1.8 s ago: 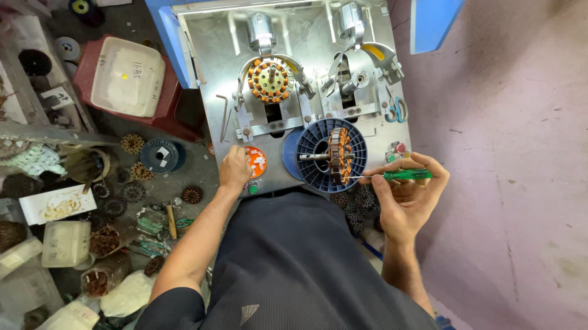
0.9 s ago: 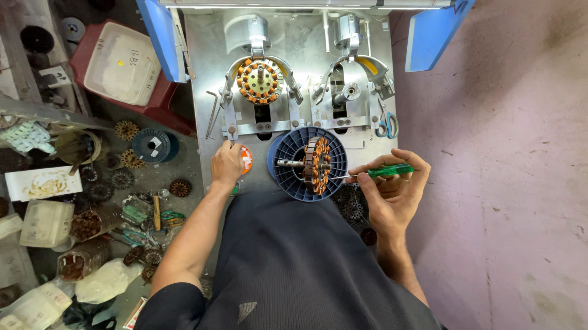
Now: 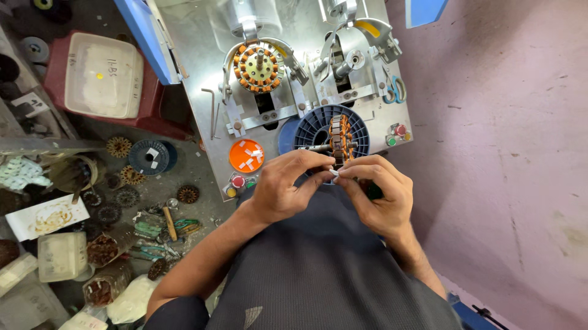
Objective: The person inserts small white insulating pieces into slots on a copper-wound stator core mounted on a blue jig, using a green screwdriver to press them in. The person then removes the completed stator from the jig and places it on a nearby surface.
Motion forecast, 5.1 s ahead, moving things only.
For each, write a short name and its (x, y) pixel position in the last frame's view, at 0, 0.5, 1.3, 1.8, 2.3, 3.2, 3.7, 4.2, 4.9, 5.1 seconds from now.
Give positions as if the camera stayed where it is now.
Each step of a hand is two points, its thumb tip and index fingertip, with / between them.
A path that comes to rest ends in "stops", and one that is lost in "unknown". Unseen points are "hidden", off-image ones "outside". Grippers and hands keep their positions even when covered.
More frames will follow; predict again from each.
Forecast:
green screwdriver: (370, 189) (361, 192) (360, 185) (369, 174) (364, 174) (375, 146) (377, 138) (378, 143) (399, 179) (384, 184)
small white insulating piece: (334, 172) (332, 181) (334, 176) (343, 151) (340, 150) (342, 152) (346, 151) hidden hidden hidden
left hand: (331, 174)/(331, 159) (327, 185)/(325, 177) (328, 177)/(326, 168) (325, 152)/(337, 122) (330, 160)/(339, 140) (332, 158)/(345, 131) (330, 164)/(344, 124) (332, 163)/(342, 121) (341, 173)/(349, 128) (341, 167)/(351, 133)
right hand: (338, 176)/(345, 170) (337, 180)/(338, 178) (334, 176)/(339, 170) (345, 155)/(350, 150) (343, 154)/(346, 150) (347, 157)/(350, 150) (350, 149)/(353, 145) (354, 148)/(361, 127) (375, 167)/(422, 167) (364, 168)/(400, 178)

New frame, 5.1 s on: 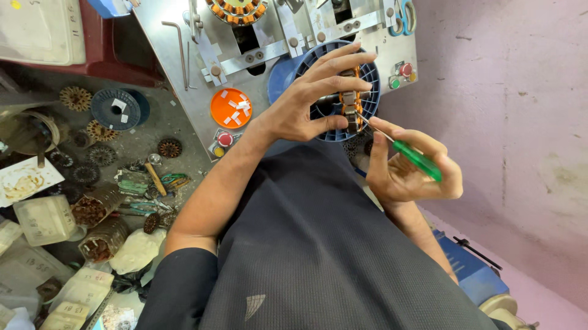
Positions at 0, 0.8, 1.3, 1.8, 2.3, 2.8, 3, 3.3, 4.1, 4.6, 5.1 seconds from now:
green screwdriver: (408, 154) (439, 122) (404, 78) (515, 99) (469, 106) (419, 124) (379, 138) (384, 139) (379, 135) (388, 138) (383, 139)
small white insulating piece: hidden hidden hidden hidden hidden (259, 88) (333, 129) (337, 127) (345, 127) (351, 126) (349, 123)
left hand: (352, 131)/(368, 88) (345, 113)/(353, 45) (343, 110)/(352, 53) (239, 89)/(233, 85) (238, 102)/(234, 100) (256, 92)/(252, 92) (319, 132)/(319, 126) (331, 130)/(329, 119) (339, 132)/(338, 121) (345, 133)/(344, 122) (344, 128)/(342, 120)
right hand: (380, 132)/(431, 150) (397, 108)/(458, 113) (378, 89)/(417, 69) (457, 85)/(571, 76) (441, 91)/(505, 91) (412, 110)/(399, 89) (343, 133)/(345, 116) (345, 132)/(353, 121) (352, 126)/(356, 120) (353, 131)/(360, 119) (350, 124)/(358, 117)

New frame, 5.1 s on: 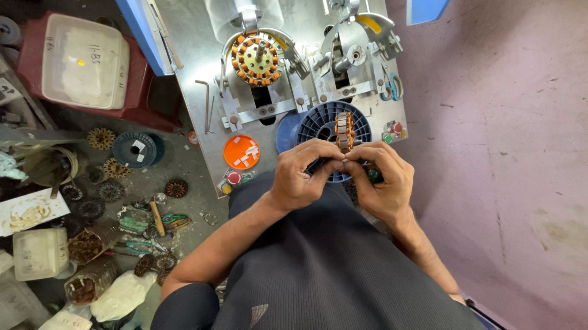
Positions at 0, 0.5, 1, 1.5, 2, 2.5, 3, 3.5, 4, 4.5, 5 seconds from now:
green screwdriver: (372, 172) (385, 175) (375, 182) (371, 173) (386, 147) (385, 144) (395, 148) (430, 158) (436, 165) (433, 165) (424, 164)
copper-wound stator with shaft: (344, 134) (344, 145) (345, 151) (347, 152) (348, 152) (350, 154) (353, 155) (366, 155) (374, 158) stops
left hand: (341, 162)/(339, 155) (337, 158)/(352, 131) (343, 165)/(353, 145) (342, 160)/(354, 144) (343, 163)/(354, 129) (343, 171)/(356, 135) (348, 171)/(358, 139) (374, 181)/(368, 117) (379, 175)/(380, 117) stops
right hand: (345, 160)/(351, 154) (357, 157)/(362, 152) (353, 159)/(360, 158) (353, 157)/(354, 153) (359, 163)/(361, 152) (358, 159)/(361, 150) (376, 149)/(385, 124) (393, 164)/(469, 140) (399, 163)/(475, 166) (396, 162)/(463, 164) (390, 160)/(444, 153)

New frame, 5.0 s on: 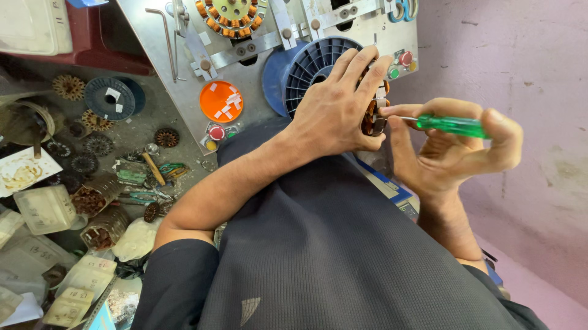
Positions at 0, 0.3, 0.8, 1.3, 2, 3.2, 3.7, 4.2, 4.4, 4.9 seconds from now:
green screwdriver: (443, 125) (446, 127) (409, 152) (376, 166) (413, 142) (458, 126) (463, 126) (464, 132) (456, 126) (449, 132)
copper-wound stator with shaft: (377, 105) (374, 105) (349, 102) (351, 105) (357, 93) stops
left hand: (379, 126)/(386, 55) (377, 133)/(385, 55) (358, 134)/(366, 62) (350, 118)/(369, 89) (221, 103)/(214, 105) outside unknown
right hand: (397, 115)/(477, 115) (404, 114)/(493, 128) (378, 131)/(441, 162) (360, 131)/(380, 153) (385, 122)/(441, 148) (424, 103)/(494, 125) (429, 105)/(497, 127) (433, 109)/(504, 131) (426, 109)/(492, 127) (417, 114)/(490, 131)

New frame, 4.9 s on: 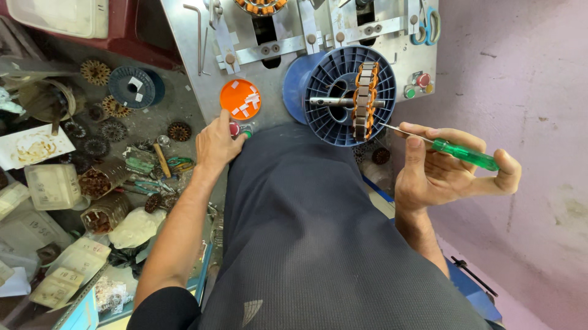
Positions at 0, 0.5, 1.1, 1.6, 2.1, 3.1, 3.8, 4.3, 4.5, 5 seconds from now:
green screwdriver: (450, 149) (430, 152) (407, 136) (430, 122) (398, 103) (431, 132) (431, 147) (359, 162) (367, 171) (383, 177)
copper-wound stator with shaft: (365, 101) (365, 101) (365, 108) (350, 108) (346, 109) (360, 107) stops
small white insulating piece: hidden hidden hidden hidden hidden hidden hidden (305, 133) (330, 153) (343, 154)
left hand: (243, 135)/(228, 120) (282, 108)/(268, 105) (357, 121)/(374, 98) (345, 112)/(361, 88) (346, 110)/(358, 66) (239, 113)/(235, 111) (240, 112)/(237, 107) (288, 133)/(287, 129) (322, 154)/(325, 147) (338, 153)/(332, 146)
right hand: (420, 129)/(491, 152) (401, 130)/(461, 156) (383, 124)/(428, 143) (394, 108)/(458, 119) (368, 100)/(402, 74) (402, 119)/(465, 109) (395, 140)/(462, 121) (326, 156)/(329, 138) (331, 155)/(337, 146) (346, 155)/(351, 149)

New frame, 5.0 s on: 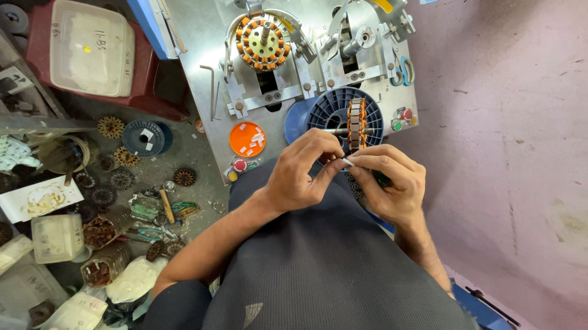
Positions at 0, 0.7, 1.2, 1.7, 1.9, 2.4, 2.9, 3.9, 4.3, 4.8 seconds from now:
green screwdriver: (381, 180) (379, 174) (391, 162) (376, 162) (375, 160) (386, 139) (394, 130) (394, 141) (393, 138) (388, 129)
copper-wound stator with shaft: (356, 126) (356, 126) (355, 130) (354, 131) (353, 133) (353, 135) (350, 131) (349, 135) stops
small white insulating piece: (347, 162) (356, 160) (366, 140) (360, 140) (360, 139) (362, 140) (362, 142) (360, 145) (359, 145) hidden
left hand: (343, 162)/(338, 154) (351, 163)/(354, 156) (343, 140)/(363, 115) (350, 137)/(368, 125) (351, 140)/(366, 125) (352, 142)/(368, 123) (346, 153)/(364, 109) (345, 153)/(362, 107) (344, 155)/(360, 111) (342, 155)/(358, 119)
right hand: (350, 164)/(353, 158) (359, 159)/(363, 157) (368, 145)/(373, 140) (364, 143)/(367, 138) (364, 142)/(365, 136) (364, 144)/(367, 133) (367, 144)/(371, 136) (361, 153)/(365, 138) (364, 148)/(365, 139) (362, 147)/(362, 139)

